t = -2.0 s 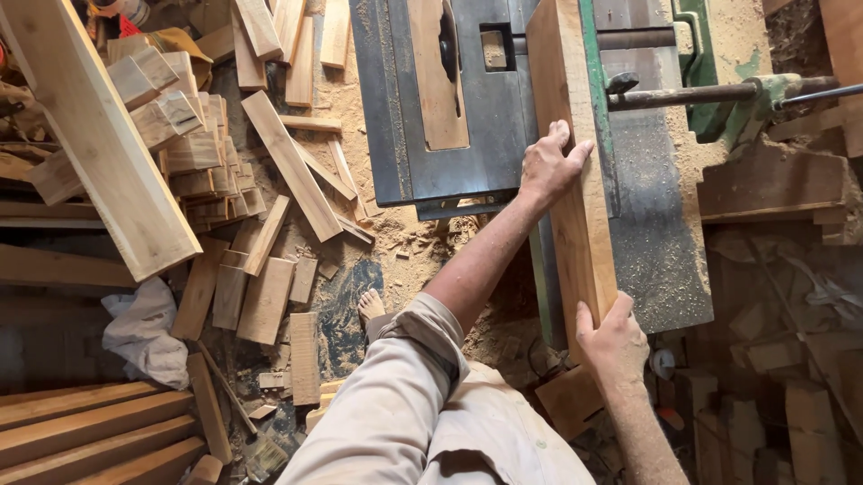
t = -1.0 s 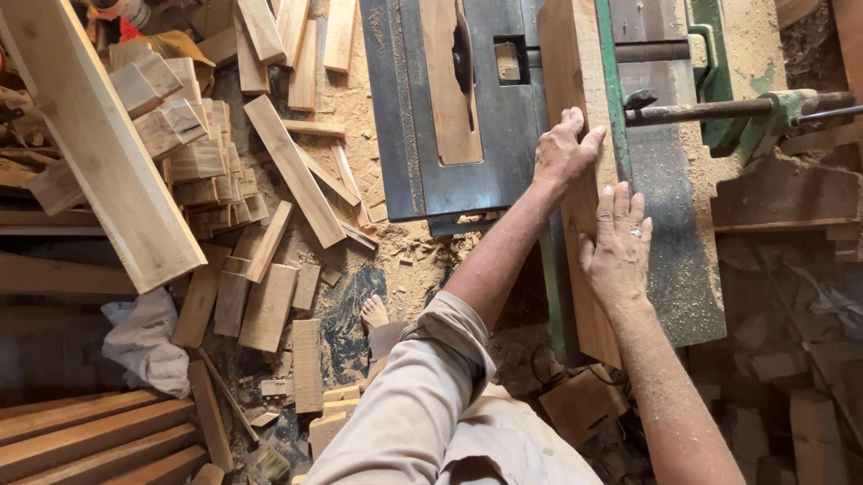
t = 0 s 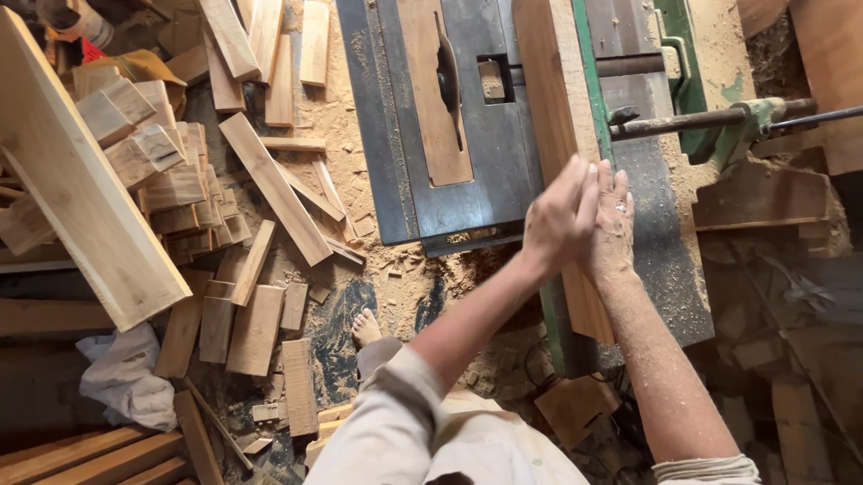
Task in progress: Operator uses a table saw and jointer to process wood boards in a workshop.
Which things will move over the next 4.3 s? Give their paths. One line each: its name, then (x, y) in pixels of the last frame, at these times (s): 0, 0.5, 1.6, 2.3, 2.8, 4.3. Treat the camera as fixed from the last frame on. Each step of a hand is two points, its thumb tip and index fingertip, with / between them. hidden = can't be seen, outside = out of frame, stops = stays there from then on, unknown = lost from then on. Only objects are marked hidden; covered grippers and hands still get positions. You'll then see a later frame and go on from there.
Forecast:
short thick brown wooden board: (566, 137) (551, 115) (539, 60) (531, 22) outside outside
left hand: (586, 182)/(589, 184) (408, 241)/(413, 232) (373, 176)/(356, 167) (372, 173)/(356, 163) (370, 166)/(358, 158) (372, 163)/(358, 158)
right hand: (574, 211)/(588, 169) (565, 196)/(582, 143) (552, 138)/(568, 79) (543, 84)/(557, 22) (534, 44)/outside outside

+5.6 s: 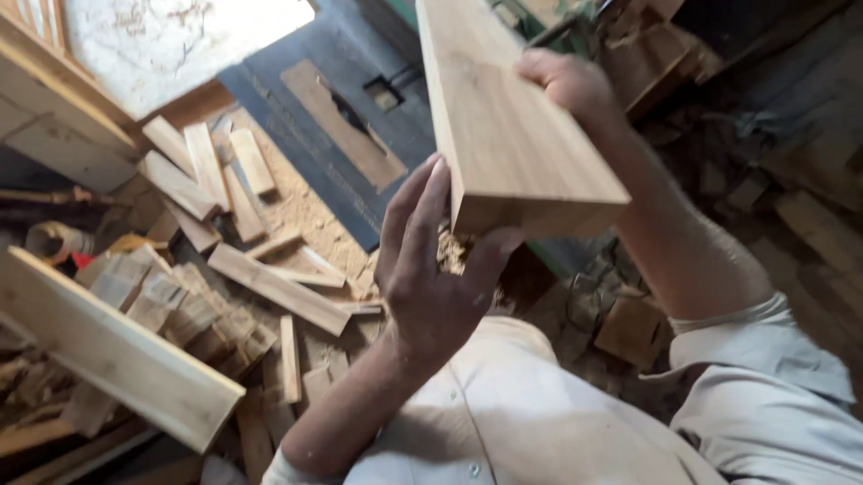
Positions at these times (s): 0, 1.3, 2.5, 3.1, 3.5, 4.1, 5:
short thick brown wooden board: (499, 108) (542, 116) (634, 279) (564, 171) (554, 155) (540, 141) (530, 129)
left hand: (512, 222)/(439, 161) (571, 256)/(488, 149) (560, 195)/(587, 206) (579, 159)/(527, 141) (571, 146)/(520, 128) (557, 133)/(508, 117) (531, 104)/(483, 91)
right hand: (510, 64)/(498, 79) (576, 66)/(554, 75) (727, 422)/(754, 395) (633, 293)/(658, 268) (625, 277)/(650, 250) (615, 260)/(637, 233) (589, 228)/(599, 179)

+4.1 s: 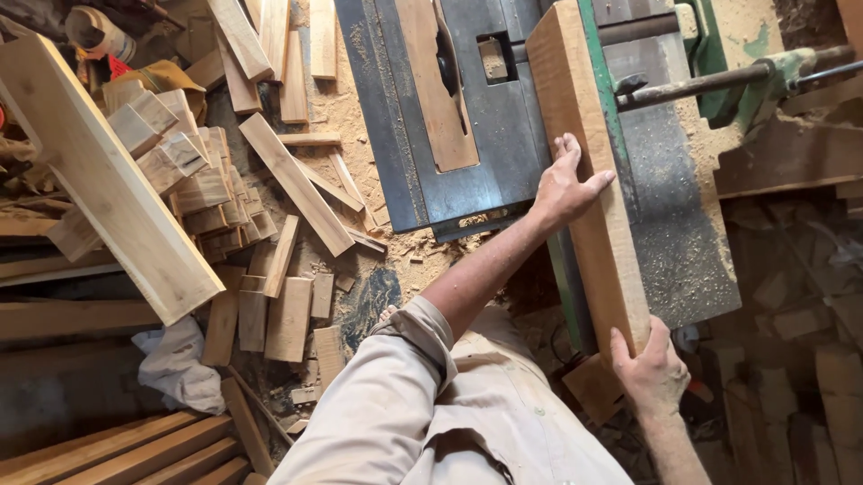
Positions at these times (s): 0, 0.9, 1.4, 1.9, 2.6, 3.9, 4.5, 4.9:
short thick brown wooden board: (588, 175) (582, 159) (577, 134) (572, 111) (564, 85) (561, 79) (553, 50) (544, 37)
left hand: (610, 175)/(562, 134) (593, 129)/(546, 91) (590, 100)/(544, 65) (584, 73)/(538, 44) (583, 72)/(537, 48) (386, 187)/(387, 172) (376, 152)/(370, 147) (375, 150)/(372, 147)
right hand: (616, 334)/(652, 315) (603, 293)/(635, 248) (594, 272)/(618, 221) (590, 248)/(613, 192) (580, 218)/(602, 161) (570, 169)/(593, 107) (565, 135)/(585, 69) (562, 117)/(579, 50)

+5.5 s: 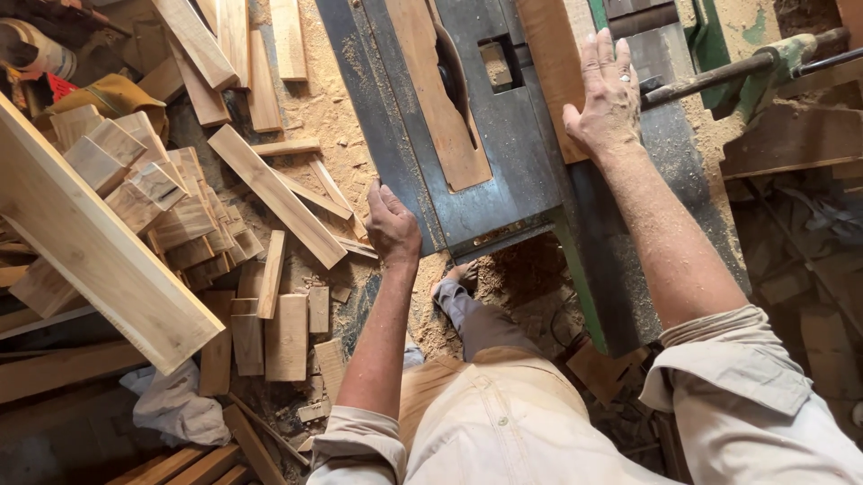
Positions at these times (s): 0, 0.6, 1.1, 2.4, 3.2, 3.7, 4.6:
short thick brown wooden board: (557, 35) outside outside outside outside (632, 42) (290, 322)
left hand: (383, 189)/(376, 180) (383, 187)/(376, 178) (382, 183)/(374, 174) (374, 190)/(368, 183) (371, 212)/(373, 213) (405, 237)/(393, 232) (241, 402)/(229, 402)
right hand: (573, 108)/(593, 36) (562, 66)/outside (554, 32)/outside outside outside (751, 237)/(714, 191) (337, 442)/(337, 415)

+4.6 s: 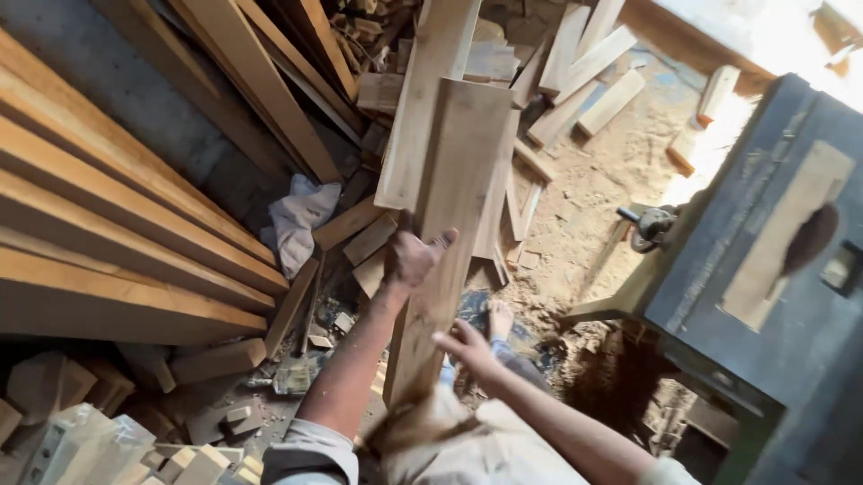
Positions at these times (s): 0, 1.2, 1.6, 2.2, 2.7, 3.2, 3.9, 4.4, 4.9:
short thick brown wooden board: (453, 229) (477, 252) (477, 222) (479, 175) (455, 164) stops
long pale rough-edged wooden plank: (431, 81) (431, 81) (431, 81) (431, 81) (419, 92) (421, 87) (524, 230) (792, 289) outside
left hand: (449, 227)/(420, 221) (506, 249)/(478, 225) (494, 201)/(488, 179) (488, 138)/(501, 122) (444, 131)/(401, 95) (441, 112)/(401, 96) (467, 319)/(484, 314) (743, 423)/(735, 405) outside
right hand: (439, 333)/(444, 318) (498, 238)/(471, 244) (497, 282)/(489, 288) (520, 336)/(516, 343) (527, 336)/(523, 342) (489, 258)/(484, 252) (518, 322)/(529, 299) outside outside

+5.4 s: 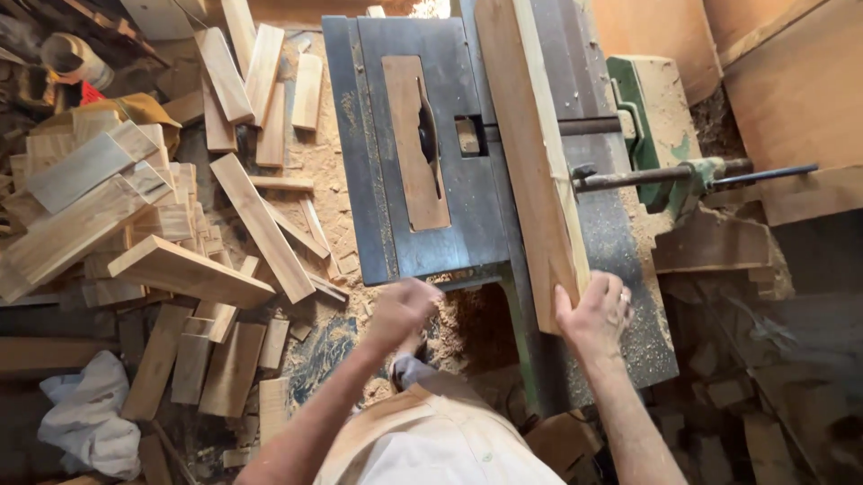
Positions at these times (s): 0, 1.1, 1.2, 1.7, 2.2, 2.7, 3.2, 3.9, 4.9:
long pale rough-edged wooden plank: (531, 145) outside outside (523, 109) (499, 5) (506, 7) (528, 109) outside (525, 99)
left hand: (432, 293)/(431, 302) (359, 185)/(359, 205) (361, 181)/(358, 200) (358, 187)/(357, 207) (357, 190)/(360, 207) (360, 180)/(360, 201) (365, 184)/(365, 204) stops
right hand: (560, 289)/(593, 282) (508, 42)/(540, 22) (516, 54)/(548, 34) (550, 236)/(580, 226) (512, 68)/(542, 50) (527, 87)/(560, 66) (557, 229)/(577, 187) (508, 23)/outside (548, 204)/(565, 164)

